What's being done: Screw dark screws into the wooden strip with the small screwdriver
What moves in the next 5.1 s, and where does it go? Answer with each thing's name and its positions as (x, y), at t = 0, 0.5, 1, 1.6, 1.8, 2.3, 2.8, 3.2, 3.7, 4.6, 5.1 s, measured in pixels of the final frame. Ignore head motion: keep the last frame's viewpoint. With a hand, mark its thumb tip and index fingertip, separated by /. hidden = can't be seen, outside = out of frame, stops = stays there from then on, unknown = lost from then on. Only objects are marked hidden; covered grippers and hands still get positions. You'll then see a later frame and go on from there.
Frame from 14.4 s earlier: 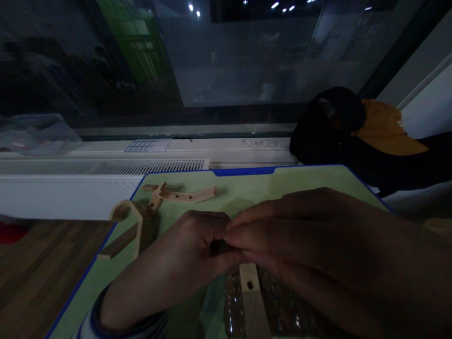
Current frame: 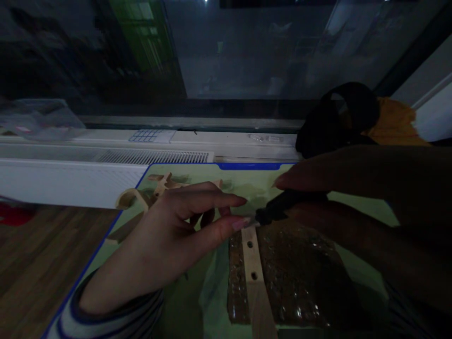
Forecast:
small black-handled screwdriver: hidden (293, 192) hidden hidden hidden hidden outside outside outside stops
dark screw: hidden hidden hidden hidden hidden (151, 288) (151, 288) (151, 288) (151, 288) (126, 316) hidden
left hand: (242, 221)/(250, 211) (241, 229)/(245, 229) (231, 201)/(235, 194) unknown

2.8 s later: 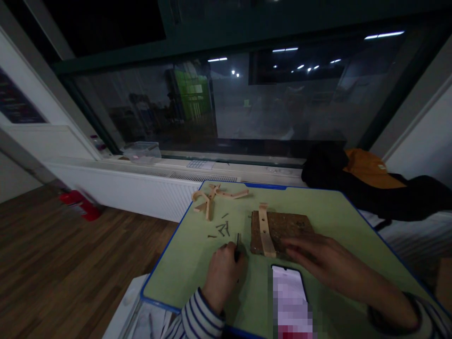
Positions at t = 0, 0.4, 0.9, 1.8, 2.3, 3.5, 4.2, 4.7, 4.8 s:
small black-handled screwdriver: (237, 252) (237, 253) (237, 263) stops
dark screw: (212, 236) (212, 236) (212, 236) (209, 234) (225, 237) (243, 237) (245, 233) (250, 230) (251, 227)
left hand: (238, 255)/(239, 257) (241, 256)/(241, 253) (205, 245)/(208, 240) (203, 238)/(206, 241) (221, 242)/(221, 245) (236, 238)/(236, 240) (238, 237)/(239, 238) (246, 236)/(246, 233) (248, 233)/(248, 229)
right hand: (292, 253)/(279, 243) (280, 262)/(269, 250) (282, 267)/(268, 251) (256, 242)/(247, 238) (235, 238)/(227, 238) (248, 242)/(245, 245) (256, 230)/(252, 241) (257, 234)/(252, 236) (258, 234)/(254, 233)

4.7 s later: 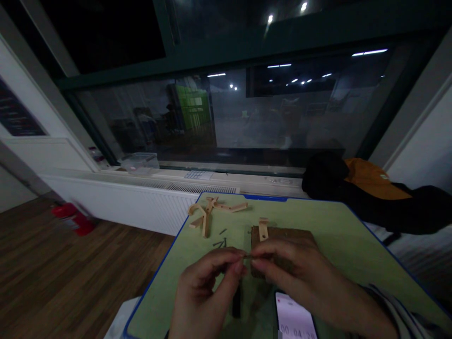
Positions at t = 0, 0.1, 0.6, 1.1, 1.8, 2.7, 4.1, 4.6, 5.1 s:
dark screw: (248, 256) (250, 252) (268, 231) (281, 222) (274, 232) (264, 247) (266, 250) stops
left hand: (244, 264)/(244, 259) (246, 259)/(246, 253) (252, 243)/(253, 241) (266, 285)/(270, 263) unknown
right hand: (257, 261)/(251, 262) (257, 260)/(253, 259) (275, 237)/(267, 236) (285, 229)/(277, 219) (275, 250)/(267, 244) (271, 249)/(268, 255) (275, 254)/(265, 248) (284, 250)/(272, 242) (309, 267)/(294, 257)

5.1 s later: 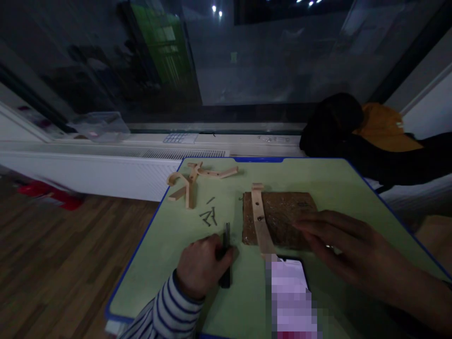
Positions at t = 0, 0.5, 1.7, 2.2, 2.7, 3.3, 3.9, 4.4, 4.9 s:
small black-handled screwdriver: (226, 259) (195, 247) (207, 216) (211, 215) (210, 216) (209, 217) (235, 211) (259, 186) (307, 197)
left hand: (229, 247)/(219, 256) (191, 246)/(185, 262) (214, 222)/(206, 211) (213, 213)/(208, 200) (209, 214)/(209, 209) (209, 213)/(207, 206) (240, 191)/(245, 200) (250, 166)/(257, 172) (258, 218)/(259, 213)
right hand: (313, 238)/(295, 228) (295, 246)/(281, 234) (289, 241)/(279, 229) (290, 244)/(281, 231) (292, 244)/(282, 232) (290, 241)/(280, 231) (295, 243)/(278, 229) (296, 226)/(281, 205) (326, 188)/(317, 162)

